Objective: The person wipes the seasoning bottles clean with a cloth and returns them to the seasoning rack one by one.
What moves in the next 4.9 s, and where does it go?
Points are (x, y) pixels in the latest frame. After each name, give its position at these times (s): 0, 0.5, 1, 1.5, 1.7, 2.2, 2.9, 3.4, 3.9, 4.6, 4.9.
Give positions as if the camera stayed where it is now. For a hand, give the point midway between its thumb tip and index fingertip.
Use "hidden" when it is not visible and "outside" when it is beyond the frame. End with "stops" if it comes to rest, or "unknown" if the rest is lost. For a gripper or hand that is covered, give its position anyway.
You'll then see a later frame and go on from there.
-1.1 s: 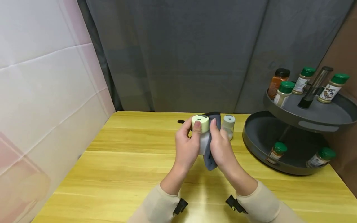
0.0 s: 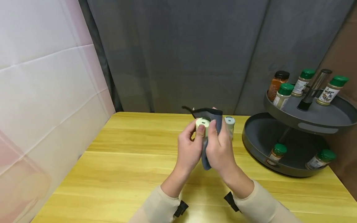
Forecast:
shaker bottle with pale yellow cap: (203, 129) (202, 131) (201, 127) (199, 129) (200, 124) (198, 124) (197, 131) (194, 126) (198, 126) (203, 125) (212, 117)
gray cloth with black trim: (212, 130) (207, 143) (205, 142) (206, 144) (212, 132) (210, 132) (208, 144) (222, 155) (230, 162) (231, 165) (231, 166)
left hand: (197, 122) (195, 121) (194, 119) (192, 116) (195, 118) (194, 118) (189, 118) (185, 114) (190, 115) (194, 114) (203, 107)
right hand: (200, 118) (198, 121) (199, 121) (198, 123) (200, 119) (199, 118) (198, 130) (221, 134) (232, 139) (231, 143) (232, 144)

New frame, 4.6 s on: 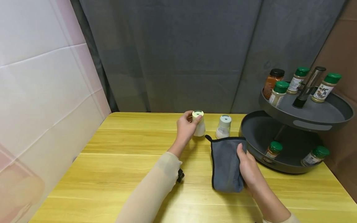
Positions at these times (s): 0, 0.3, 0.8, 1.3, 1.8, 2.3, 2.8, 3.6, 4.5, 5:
shaker bottle with pale yellow cap: (199, 124) (208, 116) (248, 118) (259, 129) (258, 133) stops
shaker bottle with pale blue cap: (224, 127) (224, 127) (224, 127) (224, 127) (224, 127) (224, 127) (226, 127) (225, 121) (252, 112) (251, 118)
gray cloth with black trim: (228, 164) (228, 165) (239, 172) (244, 176) (244, 176) (244, 175) (244, 175) (246, 171) (249, 172) (250, 174)
left hand: (190, 114) (199, 106) (237, 105) (250, 120) (251, 123) (226, 115) (220, 119) (217, 110) (241, 105) (245, 110)
right hand: (228, 142) (229, 143) (238, 148) (243, 152) (246, 152) (245, 152) (246, 152) (249, 149) (252, 150) (254, 151)

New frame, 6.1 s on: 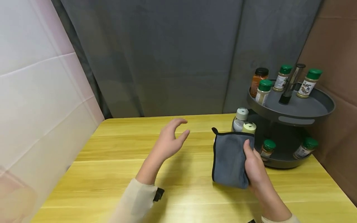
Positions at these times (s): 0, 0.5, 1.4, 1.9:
gray cloth with black trim: (231, 159) (229, 162) (227, 162) (215, 163)
left hand: (181, 126) (165, 144) stops
right hand: (233, 140) (233, 141) (230, 141) (215, 143)

